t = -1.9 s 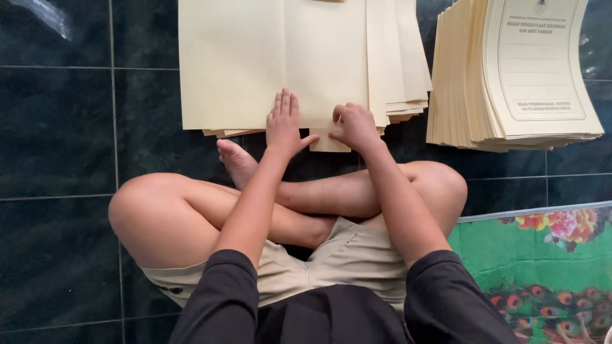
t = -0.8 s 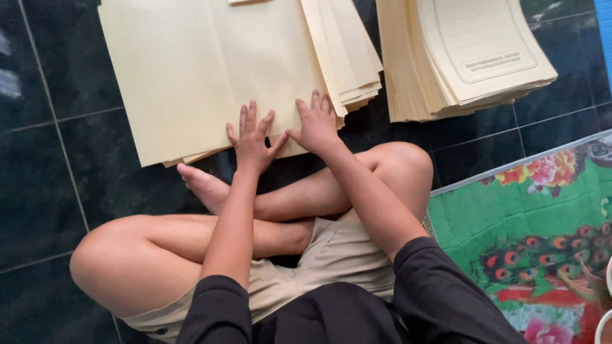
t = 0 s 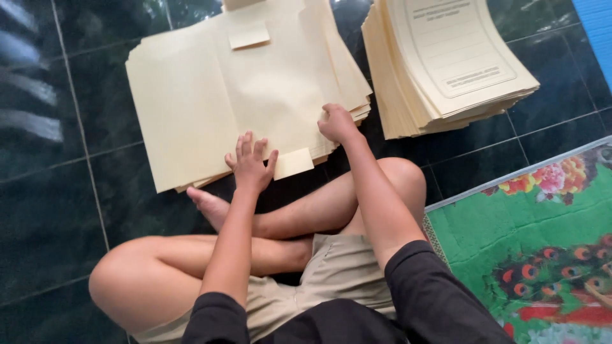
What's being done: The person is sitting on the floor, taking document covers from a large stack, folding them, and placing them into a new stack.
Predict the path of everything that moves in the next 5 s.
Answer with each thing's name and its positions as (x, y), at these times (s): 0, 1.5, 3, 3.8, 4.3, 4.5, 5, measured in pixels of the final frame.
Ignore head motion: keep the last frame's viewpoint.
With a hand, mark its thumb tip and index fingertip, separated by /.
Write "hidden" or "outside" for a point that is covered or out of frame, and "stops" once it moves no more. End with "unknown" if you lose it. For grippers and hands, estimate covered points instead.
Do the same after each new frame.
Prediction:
left hand: (276, 150)/(265, 142) (324, 136)/(322, 107) (298, 149)/(288, 133) (270, 155)/(257, 131) stops
right hand: (319, 123)/(324, 109) (314, 64)/(301, 46) (326, 127)/(324, 123) (264, 114)/(274, 91) (241, 74)/(253, 57) (231, 65)/(242, 45) (227, 66)/(233, 43)

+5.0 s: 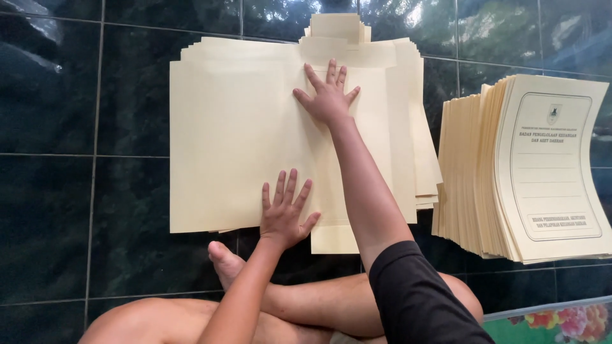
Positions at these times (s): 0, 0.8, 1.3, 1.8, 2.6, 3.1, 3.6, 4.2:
cream document folder: (287, 145) (284, 149) (293, 168) (312, 170) (326, 163) (323, 153) (312, 151) (312, 151)
left hand: (317, 214)/(308, 179) (318, 212)/(311, 179) (318, 228)/(307, 192) (300, 223)/(308, 203) (316, 226)/(319, 201) (311, 222)/(317, 199) (312, 223)/(316, 201) (306, 221)/(311, 200)
right hand: (295, 91)/(309, 66) (300, 106)/(343, 80) (348, 200)/(370, 176) (414, 200)/(421, 190) (408, 190)/(431, 181) (423, 167)/(453, 163) (432, 166)/(434, 165) (432, 186)/(432, 177)

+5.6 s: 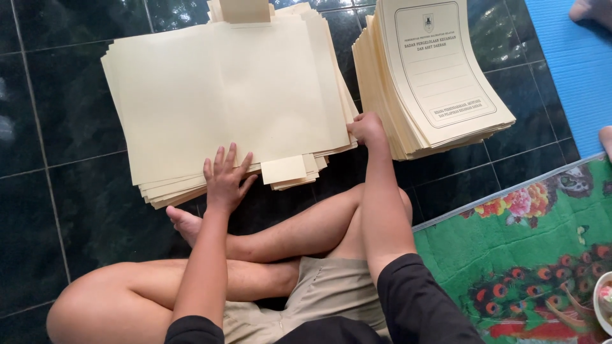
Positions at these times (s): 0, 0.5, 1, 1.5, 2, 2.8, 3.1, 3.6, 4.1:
cream document folder: (228, 97) (226, 98) (227, 100) (226, 95) (204, 89) stops
cream document folder: (442, 65) (442, 65) (442, 65) (442, 65) (442, 65) (436, 78) (346, 43) (262, 86) (246, 97)
left hand: (258, 176)/(252, 155) (257, 174)/(253, 154) (259, 173)/(252, 153) (275, 166)/(271, 151) (420, 120)/(408, 134) (417, 117)/(408, 121) (314, 104)/(312, 95) (220, 156)/(186, 135) (275, 182)/(249, 150)
right hand: (346, 128)/(354, 125) (347, 111)/(349, 112) (349, 120)/(355, 117) (359, 106)/(367, 101) (455, 128)/(453, 146) (434, 139)/(428, 149) (441, 115)/(410, 112) (312, 116)/(304, 117) (253, 154)/(260, 154)

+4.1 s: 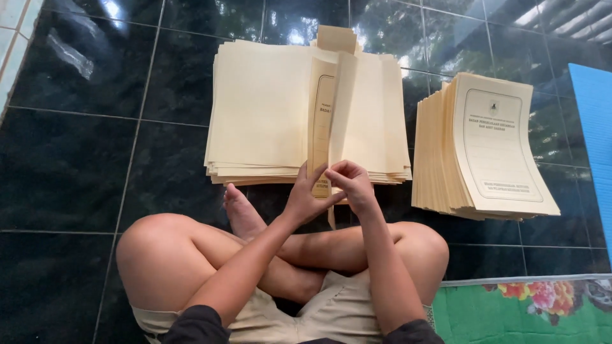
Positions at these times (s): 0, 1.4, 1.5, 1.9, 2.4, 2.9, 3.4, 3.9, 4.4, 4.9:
cream document folder: (330, 124) (312, 129) (305, 128) (297, 124) (284, 120) (280, 124) stops
left hand: (347, 198)/(330, 166) (266, 143)/(266, 148) (248, 141)/(240, 124) (332, 201)/(337, 181) (321, 203)/(306, 164) (310, 193)/(308, 162) (316, 196)/(312, 174) (308, 194)/(314, 166) (307, 195)/(320, 170) (328, 208)/(320, 197)
right hand: (329, 171)/(333, 173) (368, 175)/(365, 162) (369, 170)/(367, 160) (355, 165)/(369, 160) (376, 165)/(384, 157) (358, 152)/(354, 158) (365, 159)/(375, 146) (365, 160)/(374, 147) (364, 160)/(372, 147) (372, 161)/(380, 150)

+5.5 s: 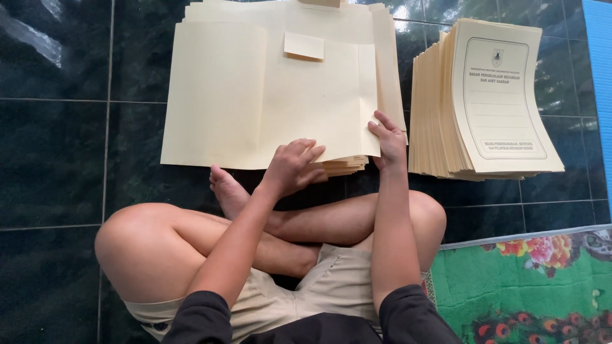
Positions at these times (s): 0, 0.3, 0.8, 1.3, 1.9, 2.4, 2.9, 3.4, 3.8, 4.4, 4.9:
cream document folder: (268, 94) (267, 98) (269, 99) (274, 110) (276, 122) (271, 127) (269, 125) (265, 107) (264, 96) (270, 95) (274, 91)
left hand: (324, 172)/(324, 147) (315, 164)/(312, 146) (308, 162)/(305, 139) (312, 158)/(304, 135) (311, 161)/(301, 136) (311, 163)/(302, 137) (309, 163)/(300, 137) (312, 166)/(300, 139) (305, 203)/(303, 153) (301, 194)/(306, 160) (311, 167)/(321, 156)
right hand: (371, 125)/(379, 113) (372, 137)/(380, 122) (321, 146)/(330, 130) (299, 95)/(307, 80) (284, 66)/(300, 49) (277, 58)/(286, 37) (279, 59)/(294, 40) (309, 112)/(339, 93) (322, 159)/(354, 130) (377, 144)/(379, 131) (391, 131)/(393, 119)

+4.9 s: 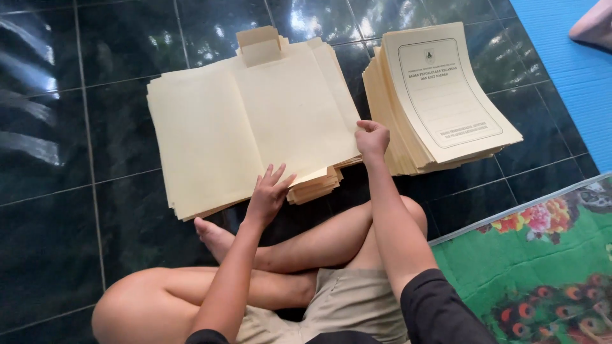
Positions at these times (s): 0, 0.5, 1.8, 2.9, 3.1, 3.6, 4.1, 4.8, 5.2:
cream document folder: (251, 124) (245, 129) (220, 125) stops
cream document folder: (445, 91) (445, 91) (443, 93) (314, 93) (289, 94) (277, 121) (271, 122) (266, 128) (251, 135)
left hand: (290, 188)/(297, 175) (296, 190)/(302, 178) (435, 139)/(428, 152) (288, 164)/(287, 155) (254, 173)/(254, 163) (250, 184)/(248, 174) (283, 200)/(275, 206) (298, 204)/(287, 176) (266, 187)/(226, 160)
right hand: (359, 134)/(358, 123) (353, 132)/(355, 122) (443, 151)/(437, 160) (382, 137)/(397, 129) (347, 137)/(355, 122) (316, 152)/(319, 134) (314, 145)/(300, 140) (276, 182)/(271, 176) (288, 180)/(291, 167)

